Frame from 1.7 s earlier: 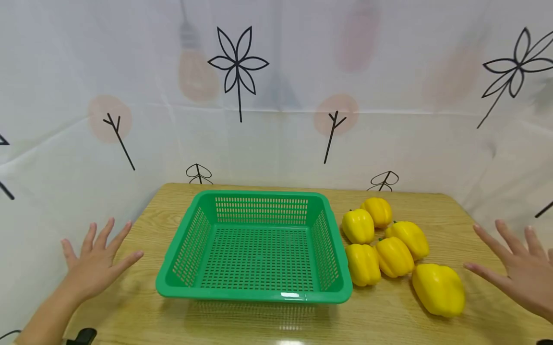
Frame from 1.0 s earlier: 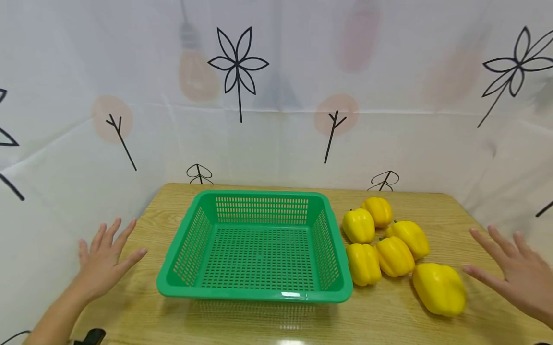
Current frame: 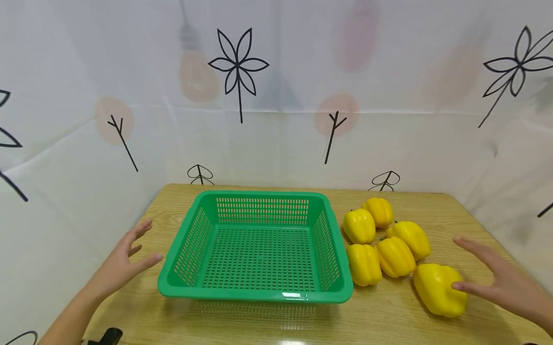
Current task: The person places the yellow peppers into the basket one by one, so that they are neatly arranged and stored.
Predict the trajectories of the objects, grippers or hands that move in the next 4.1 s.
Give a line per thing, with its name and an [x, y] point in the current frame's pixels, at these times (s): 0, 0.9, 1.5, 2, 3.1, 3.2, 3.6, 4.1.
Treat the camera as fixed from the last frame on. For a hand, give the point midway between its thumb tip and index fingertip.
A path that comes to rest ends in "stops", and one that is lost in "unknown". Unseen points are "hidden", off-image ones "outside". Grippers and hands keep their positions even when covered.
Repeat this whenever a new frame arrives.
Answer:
yellow bell pepper: [441, 290] [441, 290] [440, 290] [440, 291] [444, 279] [444, 277] [443, 270] [436, 266]
left hand: [162, 236] [180, 246] stops
right hand: [464, 260] [453, 273] [448, 278] [449, 282] [454, 273] [454, 271] [452, 264] [446, 259]

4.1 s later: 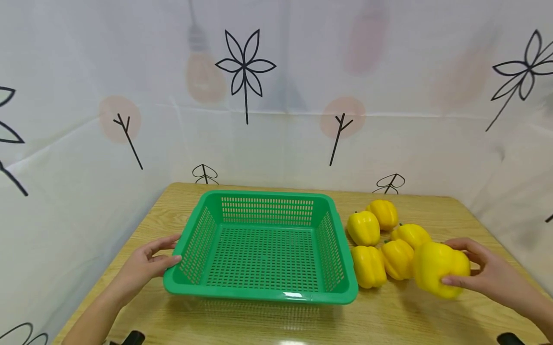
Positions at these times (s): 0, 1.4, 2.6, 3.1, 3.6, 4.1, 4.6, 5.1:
yellow bell pepper: [441, 269] [402, 245] [359, 227] [340, 222] [325, 216] [312, 212] [293, 210] [274, 214]
right hand: [451, 263] [412, 238] [368, 222] [348, 217] [332, 211] [319, 207] [300, 205] [278, 209]

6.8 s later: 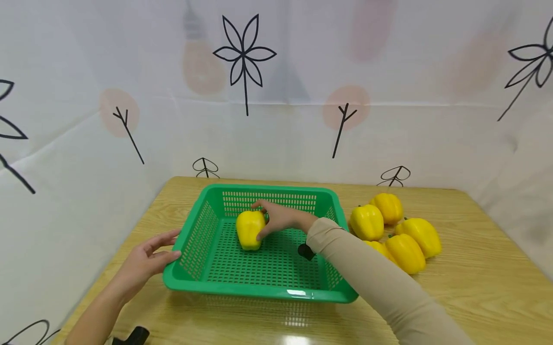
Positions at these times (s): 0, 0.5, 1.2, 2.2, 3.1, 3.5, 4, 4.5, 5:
yellow bell pepper: [251, 230] [241, 225] [226, 224] stops
right hand: [260, 223] [254, 221] [238, 219] [250, 205] [281, 197] [302, 192] [325, 191] [351, 193] [373, 199]

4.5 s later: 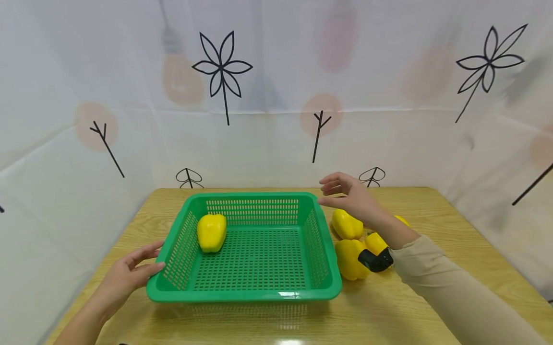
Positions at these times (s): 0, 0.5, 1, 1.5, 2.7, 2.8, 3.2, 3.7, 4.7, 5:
yellow bell pepper: [403, 222] [403, 222] [403, 222] [403, 222] [396, 233] [396, 233] [403, 239] [406, 240] [415, 233] [415, 230]
right hand: [328, 193] [348, 197] [362, 206] [375, 214] [397, 223] [398, 225] [406, 228] [410, 232] [421, 223] [422, 220]

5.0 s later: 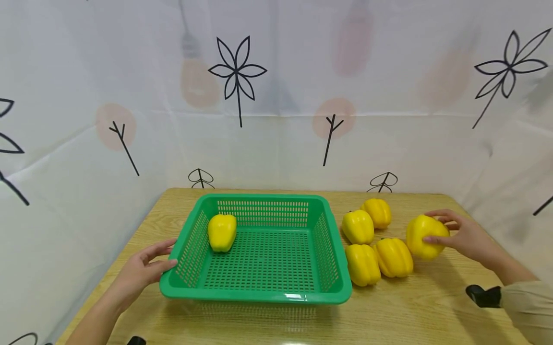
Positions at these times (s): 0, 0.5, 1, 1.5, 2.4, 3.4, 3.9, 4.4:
yellow bell pepper: [427, 237] [428, 229] [420, 225] [405, 222] [374, 215] [337, 210] [321, 210] [305, 208]
right hand: [435, 227] [437, 219] [429, 215] [412, 212] [381, 205] [343, 202] [326, 201] [309, 200]

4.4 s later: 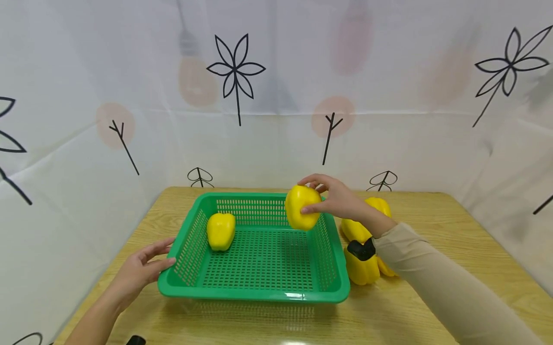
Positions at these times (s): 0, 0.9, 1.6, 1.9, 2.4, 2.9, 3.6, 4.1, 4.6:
yellow bell pepper: [303, 207] [274, 209] [262, 217] [259, 222] [256, 232] [249, 230] stops
right hand: [307, 199] [277, 201] [264, 209] [260, 215] [261, 225] [258, 224] [265, 210] [270, 207] [282, 207]

